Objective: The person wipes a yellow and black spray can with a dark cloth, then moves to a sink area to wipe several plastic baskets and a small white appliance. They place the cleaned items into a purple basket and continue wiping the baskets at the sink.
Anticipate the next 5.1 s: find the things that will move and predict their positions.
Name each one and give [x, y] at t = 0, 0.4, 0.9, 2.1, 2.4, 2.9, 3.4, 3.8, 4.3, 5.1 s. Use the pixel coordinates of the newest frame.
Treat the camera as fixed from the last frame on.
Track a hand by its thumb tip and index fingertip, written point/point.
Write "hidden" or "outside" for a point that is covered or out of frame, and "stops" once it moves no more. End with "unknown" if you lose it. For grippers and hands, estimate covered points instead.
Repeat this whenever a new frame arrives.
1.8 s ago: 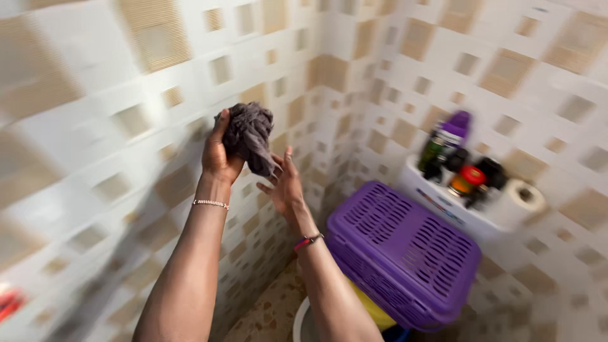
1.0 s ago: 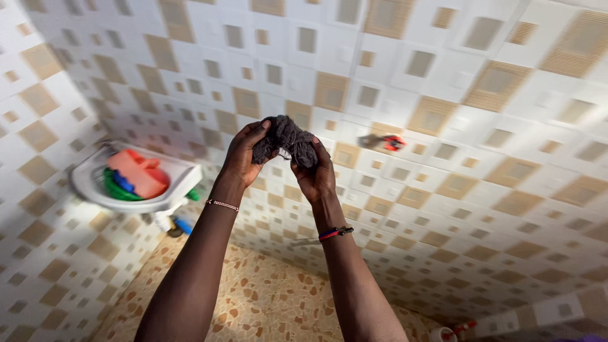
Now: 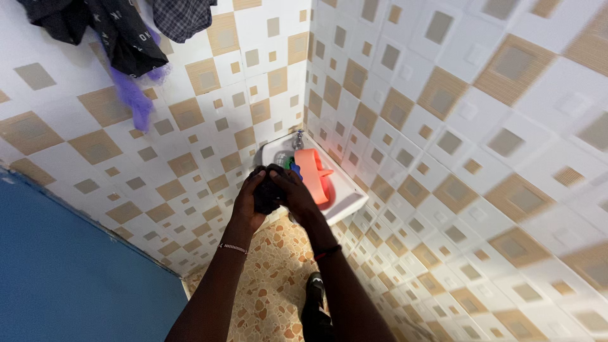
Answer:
dark grey cloth: [268, 190] [280, 149] [291, 176] [285, 167] [288, 170] [294, 157] [288, 165] [304, 166] [312, 159] [315, 159]
orange plastic caddy basket: [313, 176] [313, 176] [313, 176] [313, 176] [313, 176] [313, 176] [305, 173] [312, 183] [314, 173] [313, 154]
left hand: [262, 173]/[267, 169] [271, 136]/[267, 136] [293, 165]/[288, 162] [285, 155]/[280, 154] [287, 161]/[282, 159] [296, 157]/[291, 152] [290, 157]/[288, 154] [305, 166]/[301, 160] [314, 151]/[306, 146] [317, 160]/[310, 151]
right hand: [277, 174]/[271, 174] [301, 136]/[305, 140] [298, 144]/[298, 143] [296, 143]/[293, 142] [298, 141]/[296, 136] [310, 146]/[303, 134] [297, 187]/[308, 170] [308, 173]/[308, 174] [315, 159]/[315, 164] [342, 152]/[331, 155]

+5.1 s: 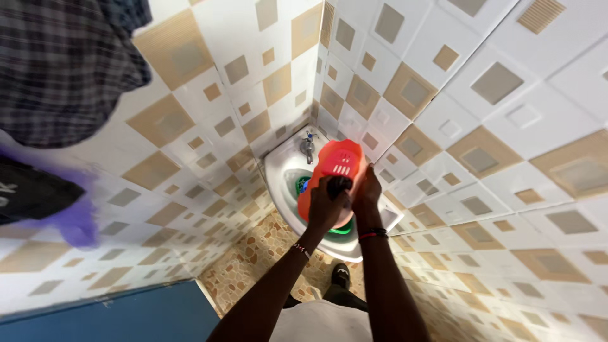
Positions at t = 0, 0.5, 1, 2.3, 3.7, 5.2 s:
dark grey cloth: [338, 187] [327, 200] [319, 149] [336, 143] [354, 179] [333, 190]
orange plastic caddy basket: [334, 179] [333, 186] [320, 185] [321, 170] [339, 180] [350, 160]
left hand: [342, 190]/[330, 176] [332, 198]/[335, 184] [323, 158]/[319, 144] [337, 137]/[328, 137] [355, 156]/[347, 150] [336, 172]/[328, 167]
right hand: [368, 163]/[353, 163] [349, 181]/[362, 173] [334, 184]/[346, 155] [344, 157]/[352, 137] [359, 163]/[356, 146] [364, 157]/[389, 135]

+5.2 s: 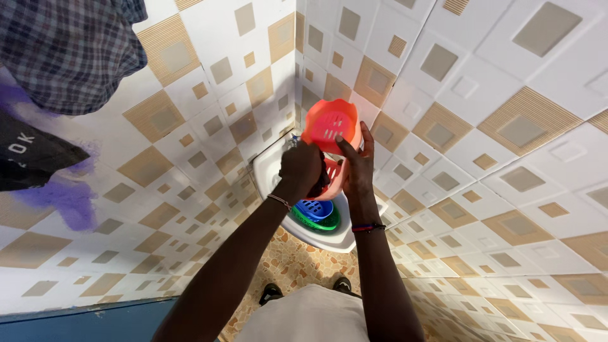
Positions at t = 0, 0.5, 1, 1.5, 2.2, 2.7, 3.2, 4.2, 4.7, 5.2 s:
dark grey cloth: [318, 179] [328, 178] [319, 173] [326, 174] [324, 179] [300, 163] [321, 190] [311, 176] [311, 173] [348, 188]
orange plastic caddy basket: [330, 144] [338, 144] [333, 141] [315, 141] [315, 148] [336, 148] [348, 197] [336, 197] [328, 207] [369, 216]
left hand: [320, 162]/[313, 158] [336, 170]/[327, 172] [324, 155]/[318, 155] [324, 159]/[323, 158] [320, 171]/[323, 165] [291, 157]/[293, 147] [316, 199]/[325, 189] [312, 186]/[316, 179] [310, 184]/[318, 179] [347, 194]/[350, 184]
right hand: [343, 142]/[365, 124] [355, 142]/[373, 129] [342, 144]/[366, 121] [329, 149]/[349, 118] [327, 158]/[349, 126] [347, 149]/[372, 140] [360, 185]/[352, 182] [329, 187]/[330, 191] [343, 194]/[339, 195] [390, 220]/[376, 222]

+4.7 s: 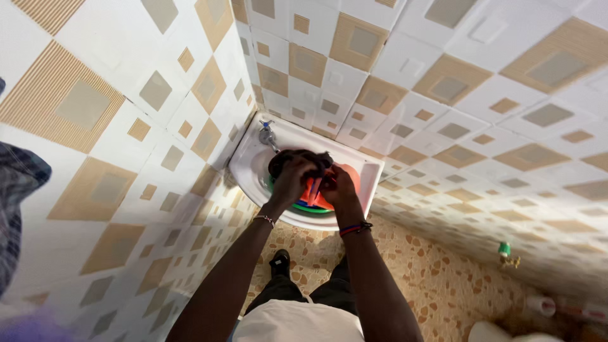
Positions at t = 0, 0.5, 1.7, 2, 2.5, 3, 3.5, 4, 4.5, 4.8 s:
dark grey cloth: [299, 161] [347, 167] outside outside outside outside hidden hidden hidden hidden
orange plastic caddy basket: [323, 183] [375, 185] outside outside outside outside hidden hidden hidden hidden
left hand: [301, 173]/[309, 165] [348, 173]/[348, 162] outside outside outside outside unknown
right hand: [333, 165]/[330, 167] [394, 180]/[379, 185] outside outside outside outside unknown

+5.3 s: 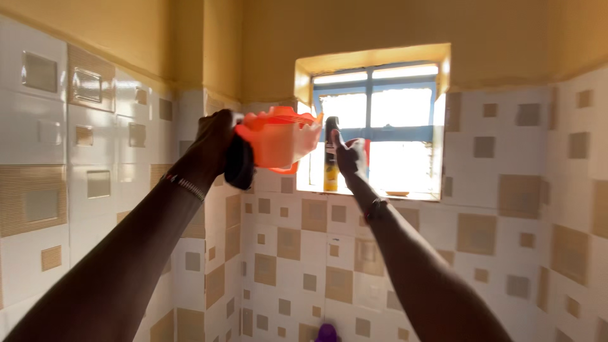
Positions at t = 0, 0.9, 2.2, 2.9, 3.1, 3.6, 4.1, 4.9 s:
dark grey cloth: [238, 160] outside hidden hidden hidden hidden hidden hidden
orange plastic caddy basket: [278, 139] outside hidden hidden hidden hidden hidden hidden
yellow and black spray can: [332, 154] [156, 182] hidden hidden hidden hidden hidden hidden
left hand: [239, 118]/[246, 121] outside unknown
right hand: [332, 132]/[345, 146] [136, 158]/[169, 152] unknown

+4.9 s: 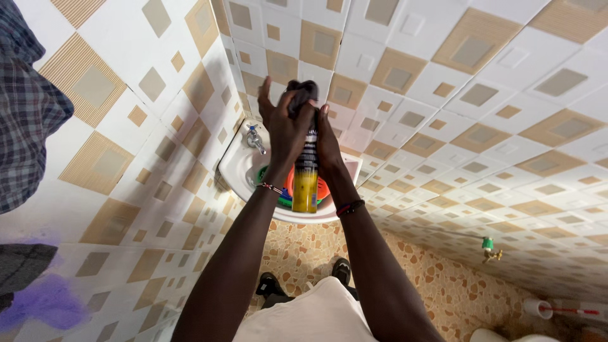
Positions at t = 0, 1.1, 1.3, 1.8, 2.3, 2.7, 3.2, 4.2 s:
dark grey cloth: [302, 98] [328, 132] [314, 126] [306, 175] [322, 183] [316, 184] [310, 186] [308, 145]
orange plastic caddy basket: [306, 184] [306, 184] [306, 184] [306, 184] [306, 184] [306, 184] [307, 164] [277, 153]
yellow and black spray can: [307, 160] [325, 156] [319, 163] [361, 151] [356, 150] [354, 147] stops
left hand: [308, 102]/[294, 91] [335, 138]/[320, 117] [325, 133]/[314, 118] [312, 159]/[302, 156] [317, 159]/[318, 162] [312, 161]/[312, 163] [307, 160]/[311, 164] [312, 150]/[311, 143]
right hand: [327, 113]/[303, 112] [347, 108]/[316, 121] [344, 123]/[326, 124] [358, 138]/[380, 132] [343, 149]/[363, 139] [343, 155]/[366, 143] [316, 173]/[343, 169] [294, 163]/[314, 149]

